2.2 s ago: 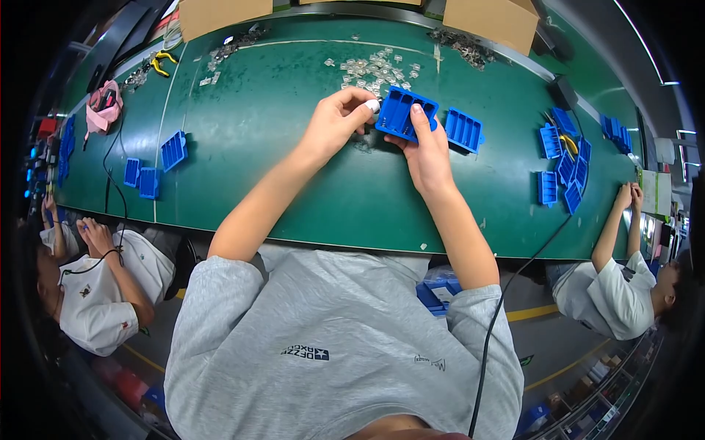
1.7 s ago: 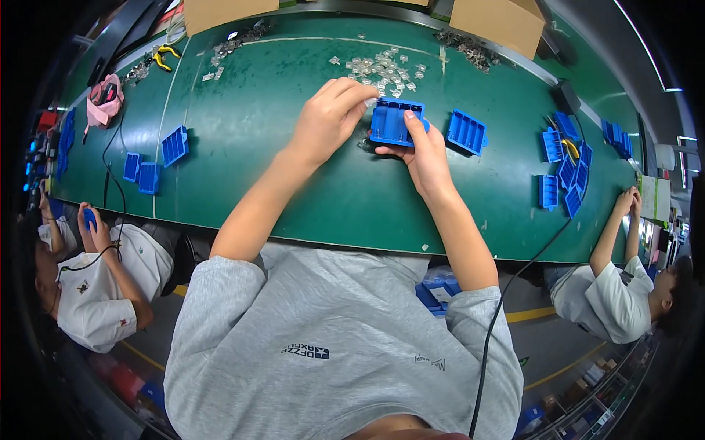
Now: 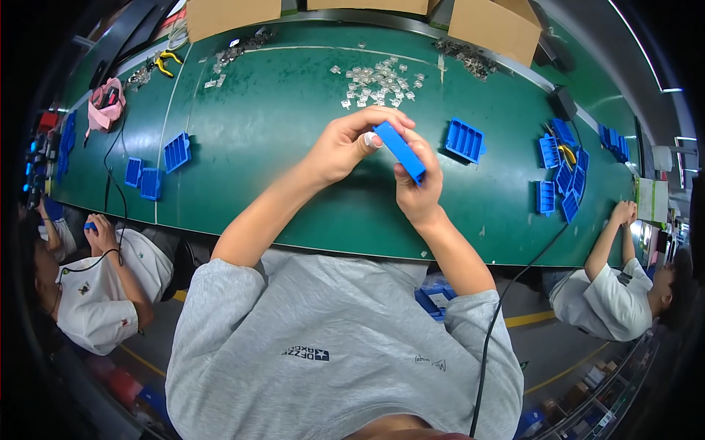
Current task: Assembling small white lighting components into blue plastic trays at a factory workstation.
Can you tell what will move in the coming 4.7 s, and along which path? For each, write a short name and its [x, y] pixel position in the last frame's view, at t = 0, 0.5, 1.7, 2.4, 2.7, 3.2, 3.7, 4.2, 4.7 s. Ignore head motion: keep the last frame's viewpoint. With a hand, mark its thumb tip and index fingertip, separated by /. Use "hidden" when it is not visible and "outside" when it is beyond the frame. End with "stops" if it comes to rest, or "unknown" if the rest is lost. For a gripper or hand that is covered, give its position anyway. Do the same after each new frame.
blue plastic slotted tray: [400, 152] [397, 131] [397, 135] [413, 126] [406, 128] [388, 139] [387, 149] [410, 130] [430, 125]
small metal contact plate: hidden hidden [268, 69] [382, 118] [358, 98] [384, 116] hidden hidden hidden
left hand: [377, 139]/[400, 129] [380, 109]/[390, 113] [256, 73]/[255, 68] [374, 119]/[378, 114] [359, 101]/[360, 99] [376, 119]/[378, 110] [382, 132]/[381, 131] [406, 60]/[407, 55] [461, 63]/[459, 57]
right hand: [386, 164]/[406, 138] [400, 139]/[404, 118] [412, 123]/[391, 119] [435, 114]/[407, 110] [427, 115]/[400, 112] [402, 124]/[383, 122] [393, 128]/[389, 129] [425, 111]/[407, 115] [454, 110]/[427, 108]

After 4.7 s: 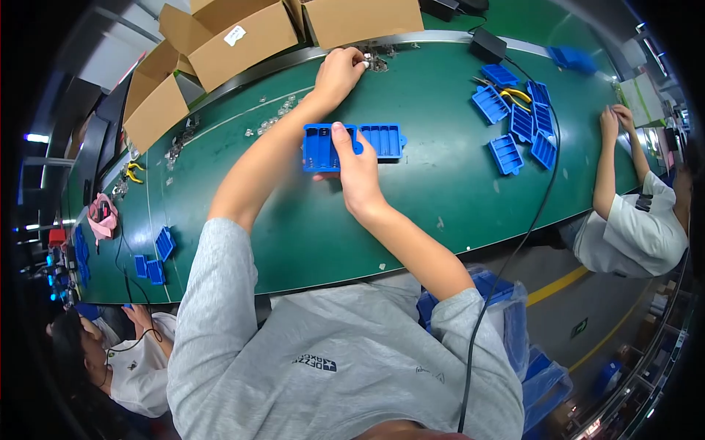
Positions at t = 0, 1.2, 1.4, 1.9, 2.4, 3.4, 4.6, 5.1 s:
blue plastic slotted tray: [331, 147] [319, 160] [323, 156] [322, 191] [315, 203] [331, 210] [293, 177] [293, 178]
small metal spring contact: [368, 60] [298, 164] [294, 166] [297, 156] [304, 161] [294, 155] stops
left hand: [364, 64]/[361, 60] [295, 173]/[294, 162] [288, 170]/[290, 161] [290, 167]/[293, 152] [296, 168]/[299, 157] [287, 159]/[296, 149] [290, 163]/[289, 154] [290, 164]/[289, 155]
right hand: [341, 122]/[325, 132] [327, 133]/[315, 145] [333, 131]/[320, 141] [319, 147]/[320, 173] [308, 163]/[306, 169] [314, 180]/[322, 190] [299, 171]/[299, 166] [298, 174]/[298, 166]

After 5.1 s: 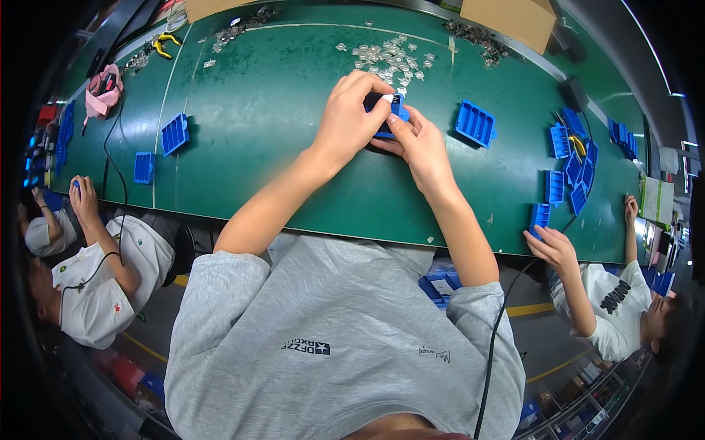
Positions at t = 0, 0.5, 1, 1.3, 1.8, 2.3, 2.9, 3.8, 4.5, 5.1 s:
blue plastic slotted tray: [384, 115] [392, 116] [390, 119] [394, 118] [366, 97] [224, 119] stops
blue plastic slotted tray: [476, 124] [476, 124] [476, 124] [476, 124] [472, 122] [456, 121] [450, 108] [479, 94] [469, 95] [451, 101]
small metal spring contact: hidden hidden hidden hidden [418, 125] [418, 125] [418, 125] [418, 125] [425, 118] [421, 97]
left hand: [384, 100]/[387, 91] [393, 102]/[395, 91] [395, 99]/[399, 95] [388, 86]/[403, 95] [352, 61]/[369, 74] [206, 90]/[200, 91] [405, 120]/[409, 111] [409, 102]/[407, 93] [415, 115]/[415, 109] [416, 97]/[417, 95]
right hand: [392, 114]/[384, 105] [415, 102]/[397, 98] [410, 102]/[394, 100] [414, 99]/[395, 102] [473, 104]/[490, 95] [457, 99]/[475, 98] [465, 95]/[474, 84] [492, 87]/[472, 81] [486, 88]/[466, 84] [466, 91]/[445, 83]

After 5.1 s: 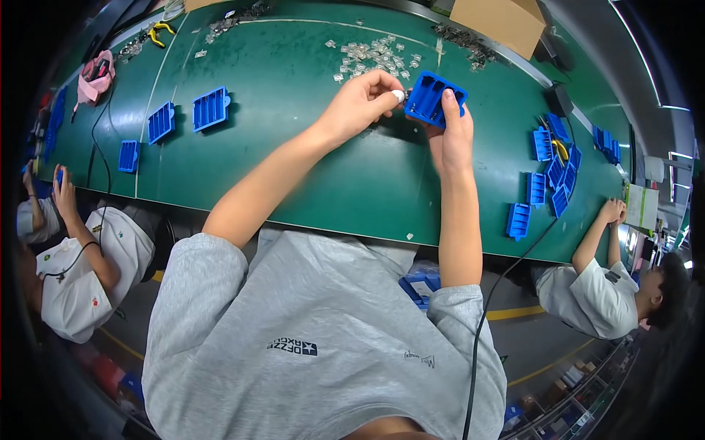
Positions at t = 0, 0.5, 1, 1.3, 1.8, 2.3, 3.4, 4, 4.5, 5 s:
blue plastic slotted tray: [435, 100] [427, 99] [388, 113] [388, 110] [394, 112] [392, 114] [429, 93] [386, 80] [379, 95] [373, 102]
small metal spring contact: [405, 93] [388, 71] [404, 92] hidden hidden hidden hidden hidden hidden hidden
small metal contact plate: hidden hidden hidden hidden hidden hidden [387, 50] [349, 64] [356, 77] [360, 81]
left hand: [401, 95]/[401, 93] [384, 73]/[385, 72] [391, 94]/[397, 85] [389, 93]/[395, 84] [397, 97]/[402, 87] [394, 90]/[397, 83] [382, 49]/[383, 44] [343, 62]/[348, 56] [341, 80]/[352, 68] [349, 87]/[357, 75]
right hand: [450, 90]/[430, 83] [442, 90]/[423, 83] [403, 102]/[382, 101] [402, 102]/[383, 96] [416, 97]/[392, 96] [413, 96]/[393, 100] [452, 88]/[430, 82] [398, 72]/[386, 70] [385, 84]/[376, 86] [378, 93]/[372, 92]

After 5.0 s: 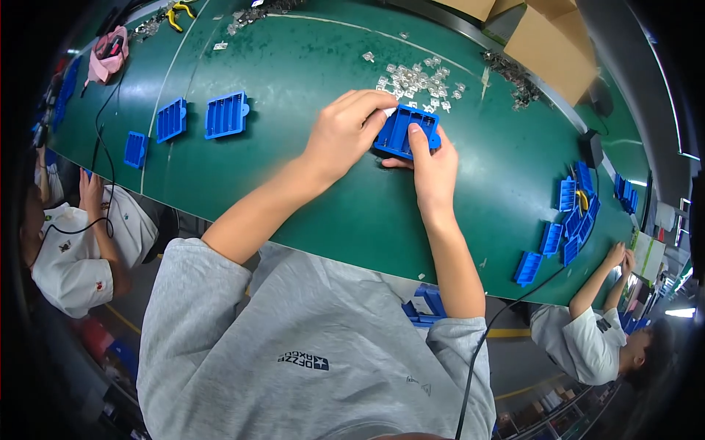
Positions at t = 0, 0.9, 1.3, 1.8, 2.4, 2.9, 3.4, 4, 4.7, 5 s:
blue plastic slotted tray: [407, 132] [409, 138] [404, 146] [415, 125] [409, 130] [426, 118] [404, 128] [402, 131] [407, 144] [410, 146]
small metal contact plate: hidden hidden hidden hidden [324, 25] [394, 101] [397, 94] [401, 104] hidden hidden
left hand: [383, 112]/[394, 100] [395, 114]/[411, 118] [392, 118]/[409, 124] outside [324, 14]/[322, 16] [388, 99]/[392, 100] [388, 96]/[392, 87] [392, 108]/[398, 99] [404, 125]/[405, 120] [407, 130]/[406, 124]
right hand: [414, 124]/[406, 120] [404, 150]/[421, 126] [392, 160]/[415, 133] [425, 119]/[416, 111] [419, 117]/[405, 108] [443, 114]/[428, 102] [425, 120]/[403, 114] [419, 123]/[402, 115] [412, 129]/[407, 124] [412, 127]/[409, 127]

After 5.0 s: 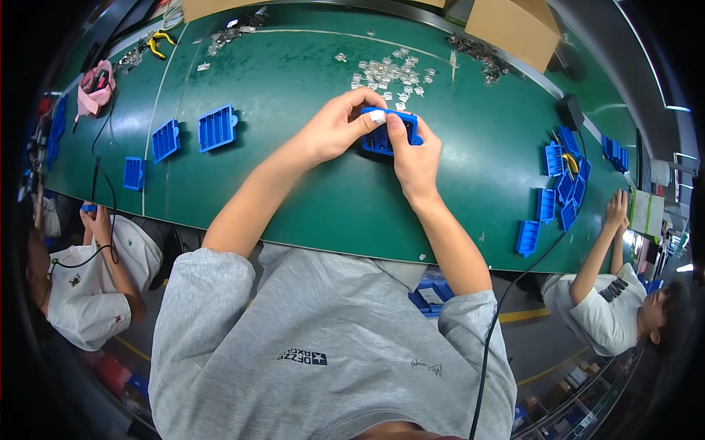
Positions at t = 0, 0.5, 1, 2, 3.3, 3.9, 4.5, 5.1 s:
blue plastic slotted tray: [390, 132] [326, 111] [215, 117] [190, 110] stops
blue plastic slotted tray: [528, 238] [528, 238] [529, 230] [364, 154] [424, 116] [424, 114] [419, 118] [407, 128]
small metal contact plate: hidden hidden hidden hidden hidden [390, 72] [382, 92] [392, 104]
left hand: [385, 119]/[385, 115] [321, 90]/[320, 83] [232, 113]/[228, 91] [361, 97]/[368, 90] [378, 77]/[384, 70] [383, 76]/[387, 68] [373, 92]/[379, 87] [381, 106]/[388, 98]
right hand: [390, 115]/[389, 117] [422, 128]/[417, 118] [506, 228]/[525, 224] [373, 146]/[376, 114] [431, 108]/[419, 101] [429, 107]/[419, 101] [426, 110]/[406, 106] [413, 117]/[400, 116]

